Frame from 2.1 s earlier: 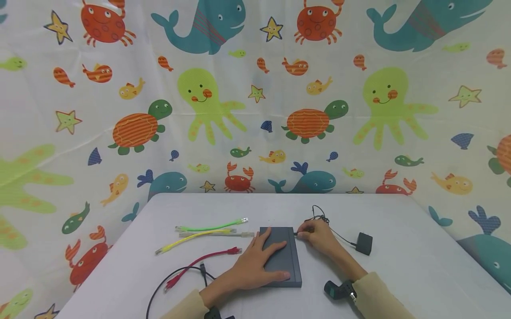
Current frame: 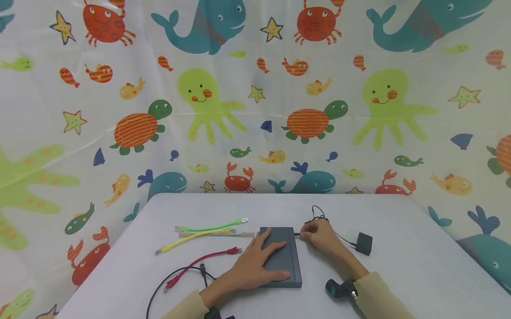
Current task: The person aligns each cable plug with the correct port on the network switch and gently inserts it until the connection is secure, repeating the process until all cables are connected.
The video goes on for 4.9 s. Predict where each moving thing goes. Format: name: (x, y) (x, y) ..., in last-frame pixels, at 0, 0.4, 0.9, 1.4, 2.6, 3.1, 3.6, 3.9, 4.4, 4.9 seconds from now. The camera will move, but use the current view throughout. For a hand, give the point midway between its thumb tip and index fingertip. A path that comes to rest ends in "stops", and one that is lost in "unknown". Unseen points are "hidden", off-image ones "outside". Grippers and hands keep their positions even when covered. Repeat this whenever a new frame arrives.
black ethernet cable: (172, 273) (172, 273) (172, 273) (172, 273) (212, 290) (210, 292) (236, 290) (243, 290) stops
right hand: (297, 235) (297, 236) (297, 235) (295, 236) (283, 251) (283, 254) (282, 254) (277, 258) (275, 261) (274, 261)

